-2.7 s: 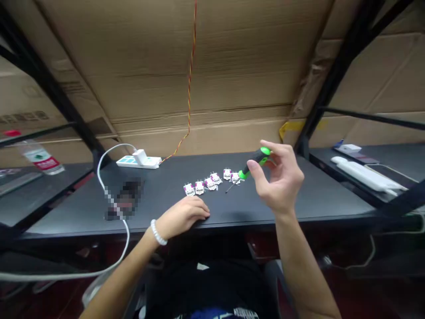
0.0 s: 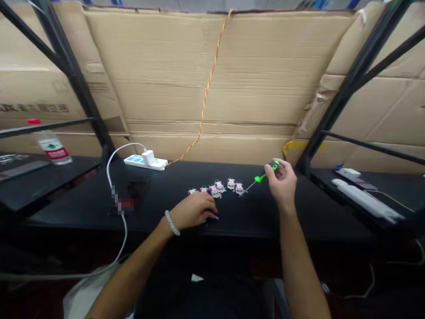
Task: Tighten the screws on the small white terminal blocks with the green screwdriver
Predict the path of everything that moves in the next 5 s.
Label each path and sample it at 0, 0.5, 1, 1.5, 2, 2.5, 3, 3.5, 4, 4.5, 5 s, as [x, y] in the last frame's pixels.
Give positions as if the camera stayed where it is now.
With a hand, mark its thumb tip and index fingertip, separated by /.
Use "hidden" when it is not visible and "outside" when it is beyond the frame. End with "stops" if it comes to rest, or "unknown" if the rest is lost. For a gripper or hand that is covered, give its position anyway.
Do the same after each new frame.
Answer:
green and black screwdriver: [260, 178] [258, 180] [256, 181] [254, 181] [253, 181] [253, 182] [236, 189] stops
left hand: [214, 215]/[216, 217] [215, 213]/[216, 219] [194, 208]/[198, 215] [200, 213]/[202, 222] [196, 215]/[203, 223] [194, 215]/[203, 223] [198, 217]/[203, 224] [199, 214]/[201, 221] [199, 216]/[201, 222] [199, 221]/[202, 220] [199, 222]/[206, 220]
right hand: [265, 166]/[273, 161] [262, 167]/[270, 161] [260, 168]/[267, 161] [258, 169]/[264, 161] [256, 169]/[263, 161] [256, 170]/[262, 161] [241, 177]/[246, 163] [238, 178]/[243, 165] stops

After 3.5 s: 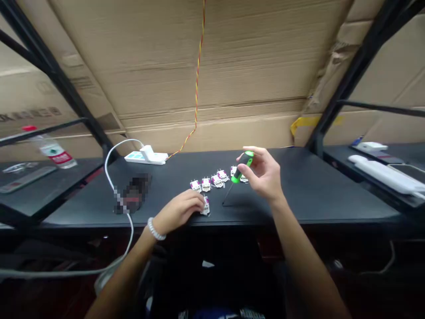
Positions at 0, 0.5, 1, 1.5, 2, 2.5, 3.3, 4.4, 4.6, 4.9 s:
green and black screwdriver: [236, 178] [236, 179] [236, 178] [236, 178] [237, 176] [227, 193] stops
small metal screw: hidden hidden hidden hidden [206, 223] hidden hidden [198, 213] [195, 211] [192, 207]
left hand: [201, 206]/[203, 213] [201, 208]/[204, 214] [202, 212]/[205, 212] [202, 214]/[209, 212] [200, 225]/[205, 231] [195, 213]/[198, 215] [191, 217]/[197, 216] [191, 220]/[194, 223] [190, 217]/[189, 222] [188, 211]/[180, 214]
right hand: [238, 166]/[243, 151] [237, 167]/[242, 151] [236, 167]/[241, 152] [237, 167]/[241, 151] [236, 169]/[240, 153] [229, 202]/[217, 207] [216, 215]/[210, 215] [210, 218]/[211, 224] [206, 224]/[204, 227] [211, 221]/[205, 228]

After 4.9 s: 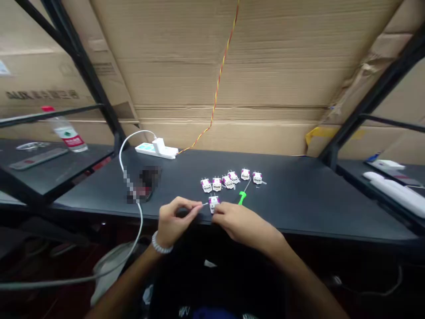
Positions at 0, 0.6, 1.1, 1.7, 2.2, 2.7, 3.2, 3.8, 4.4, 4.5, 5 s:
left hand: [200, 208]/[192, 211] [202, 206]/[191, 208] [206, 210]/[199, 208] [204, 210]/[199, 212] [202, 211]/[196, 216] [198, 208]/[187, 215] [201, 212]/[190, 217] [203, 207]/[203, 210] [205, 200]/[209, 203] [206, 199]/[208, 202] [203, 199]/[202, 200]
right hand: [221, 221]/[214, 228] [222, 214]/[215, 217] [218, 211]/[212, 213] [215, 213]/[213, 216] [211, 210]/[209, 213] [205, 211]/[201, 211] [203, 207]/[202, 208] [205, 208]/[204, 210] [218, 199]/[213, 198] [221, 200]/[213, 196] [211, 214]/[206, 205]

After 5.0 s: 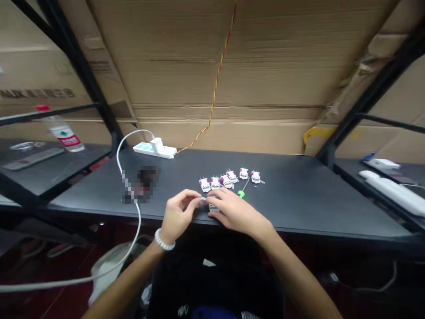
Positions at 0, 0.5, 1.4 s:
white and purple terminal block: [213, 205] [216, 194] [212, 204]
right hand: [209, 213]/[204, 205] [213, 200]/[208, 190] [220, 196]/[213, 190]

